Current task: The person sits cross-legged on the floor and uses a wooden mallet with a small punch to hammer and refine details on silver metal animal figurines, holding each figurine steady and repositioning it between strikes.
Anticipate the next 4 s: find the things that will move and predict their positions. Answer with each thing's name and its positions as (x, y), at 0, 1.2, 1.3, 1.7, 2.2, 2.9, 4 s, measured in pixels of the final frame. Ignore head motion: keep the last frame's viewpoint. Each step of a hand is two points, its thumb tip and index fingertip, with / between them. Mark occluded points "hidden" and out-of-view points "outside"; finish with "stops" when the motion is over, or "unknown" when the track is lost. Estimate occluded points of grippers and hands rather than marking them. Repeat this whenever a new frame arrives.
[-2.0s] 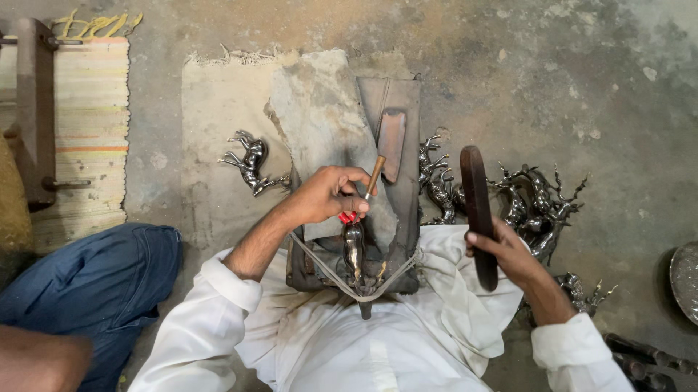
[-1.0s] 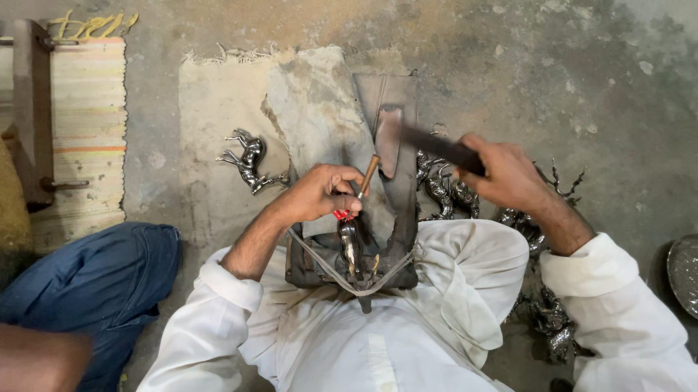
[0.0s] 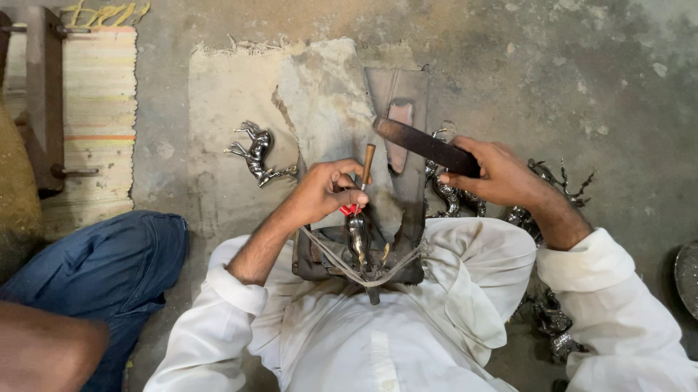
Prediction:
dark wooden mallet stick: (447, 155) (454, 147) (469, 119) (450, 163) (459, 146) (469, 165) (471, 178)
small wooden-handled punch: (366, 170) (363, 180) (362, 180) (360, 176) (367, 181) (366, 188) (368, 197)
left hand: (366, 199)/(365, 184) (358, 207)/(362, 192) (358, 205)/(361, 194) (360, 203)/(359, 190) (362, 208)/(363, 193) (359, 210)/(365, 196) (362, 218)/(362, 205)
right hand: (441, 182)/(448, 160) (459, 165)/(459, 142) (458, 152)/(469, 134) (447, 183)/(453, 162) (464, 167)/(463, 148) (474, 178)/(463, 152) (475, 192)/(468, 166)

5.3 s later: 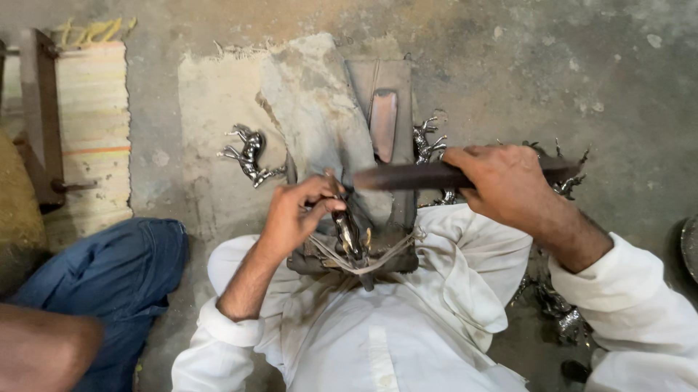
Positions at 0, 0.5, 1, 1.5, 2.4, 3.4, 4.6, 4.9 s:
dark wooden mallet stick: (467, 174) (452, 168) (454, 150) (463, 142) (450, 163) (458, 148) (428, 182) (360, 279)
small wooden-handled punch: (335, 188) (348, 197) (355, 196) (350, 203) (352, 196) (353, 206) (318, 177) (363, 165)
left hand: (341, 202)/(339, 190) (352, 215)/(350, 197) (351, 215)/(352, 202) (337, 218)/(352, 201) (350, 217)/(353, 198) (344, 217)/(355, 206) (338, 195)/(330, 186) (379, 182)/(371, 172)
right hand: (460, 186)/(447, 160) (452, 180)/(441, 150) (459, 168)/(459, 144) (450, 157)/(461, 137) (453, 178)/(442, 146) (452, 166)/(458, 145) (422, 212)/(429, 192) (356, 297)/(356, 259)

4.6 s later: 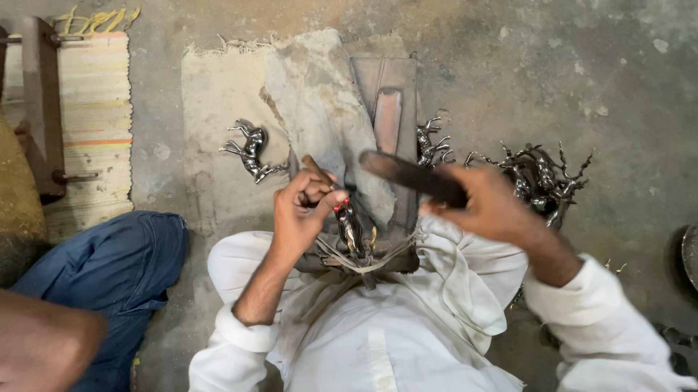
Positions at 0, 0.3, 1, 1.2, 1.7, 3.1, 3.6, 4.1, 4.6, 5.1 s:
dark wooden mallet stick: (431, 183) (360, 278) (437, 178) (430, 165) (433, 110) (435, 88) (439, 92) (432, 112) (442, 101) (427, 91)
small wooden-handled punch: (321, 175) (366, 164) (330, 163) (332, 162) (338, 165) (340, 166) (354, 171) (343, 168) (347, 167) (350, 168)
left hand: (340, 193)/(332, 184) (381, 182)/(373, 172) (350, 181)/(337, 171) (350, 181)/(335, 171) (356, 185)/(337, 175) (360, 188)/(340, 173) (368, 193)/(352, 180) (361, 186)/(347, 169) (362, 187)/(344, 170) (364, 189)/(347, 176)
right hand: (424, 213)/(432, 192) (356, 296)/(356, 258) (429, 199)/(421, 185) (422, 190)/(413, 173) (426, 126)/(399, 104) (428, 110)/(408, 89) (431, 113)/(419, 90) (430, 133)/(422, 112) (440, 122)/(423, 102) (444, 119)/(427, 102)

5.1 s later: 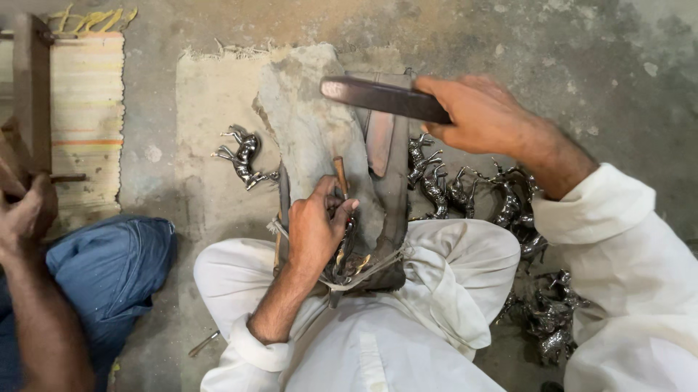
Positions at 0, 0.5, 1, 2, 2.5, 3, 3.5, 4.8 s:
dark wooden mallet stick: (420, 107) (421, 87) (454, 132) (440, 87) (465, 149) (450, 136) (459, 145) (454, 140)
small wooden-handled punch: (341, 180) (345, 182) (337, 186) (346, 189) (356, 198) (345, 191) (352, 199) (346, 198)
left hand: (355, 201)/(338, 187) (356, 204)/(340, 190) (352, 206)/(338, 190) (359, 209)/(341, 200) (363, 214)/(351, 200) (357, 210)/(345, 192) (362, 217)/(348, 208) (354, 216)/(345, 194)
right hand: (435, 135)/(420, 118) (434, 129)/(424, 105) (451, 147)/(432, 128) (437, 123)/(448, 95) (463, 161)/(444, 133) (452, 151)/(437, 125) (456, 154)/(436, 131) (461, 158)/(448, 133)

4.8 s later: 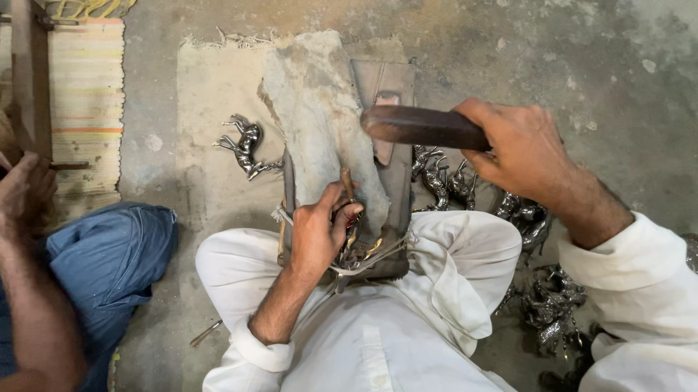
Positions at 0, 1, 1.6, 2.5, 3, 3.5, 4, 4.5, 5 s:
dark wooden mallet stick: (458, 130) (478, 154) (468, 137) (468, 131) (466, 139) (491, 122) (481, 164) (439, 269) (404, 299)
small wooden-handled punch: (349, 187) (360, 198) (364, 201) (357, 198) (363, 198) (363, 201) (347, 194) (287, 244) (336, 304)
grey cord strap: (348, 272) (348, 272) (348, 272) (348, 272) (348, 272) (348, 272) (348, 272) (348, 272) (339, 291)
left hand: (357, 205)/(348, 183) (359, 216)/(358, 198) (360, 217)/(357, 201) (354, 214)/(354, 195) (359, 214)/(356, 197) (359, 217)/(359, 198) (354, 215)/(345, 192) (290, 239)/(297, 235) (344, 305)/(334, 296)
right hand: (465, 148)/(453, 122) (476, 164)/(459, 142) (474, 162)/(469, 138) (471, 149)/(462, 120) (480, 171)/(464, 144) (468, 163)/(481, 138) (474, 177)/(459, 154) (437, 254)/(441, 238) (363, 252)/(365, 245)

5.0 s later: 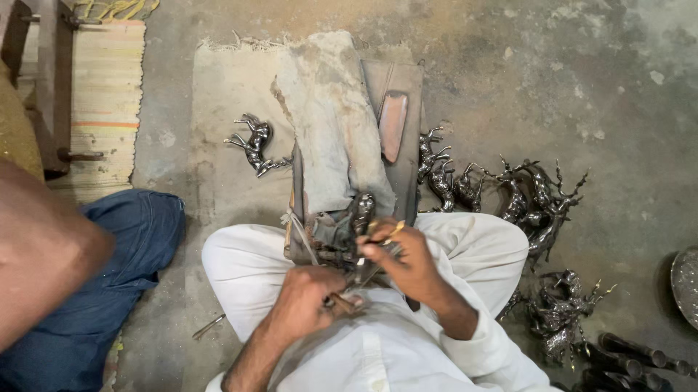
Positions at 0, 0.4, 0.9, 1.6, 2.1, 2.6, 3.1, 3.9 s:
small wooden-handled punch: (339, 302) (338, 270) (330, 197) (320, 253) (346, 296) (372, 239) (360, 290) (321, 279)
silver deer figurine: (364, 221) (395, 229) (377, 160) (354, 209) (349, 211) (349, 211) (348, 217) (351, 225)
worn grey cloth: (332, 127) (332, 127) (328, 124) (334, 143) stops
grey cord strap: (344, 285) (352, 255) (366, 213) (353, 255) (365, 277) (372, 216) (371, 262) (349, 275)
left hand: (348, 302)/(338, 293) (341, 270)/(341, 250) (340, 200)/(306, 167) (333, 249)/(305, 227) (344, 295)/(345, 281) (370, 228)/(363, 223) (361, 285)/(364, 271) (330, 277)/(322, 269)
right hand: (368, 249)/(370, 243) (432, 230)/(435, 233) (417, 148)/(417, 151) (397, 215)/(390, 214) (390, 281)/(397, 267) (399, 169)/(398, 170) (398, 215)/(403, 214) (388, 227)/(408, 220)

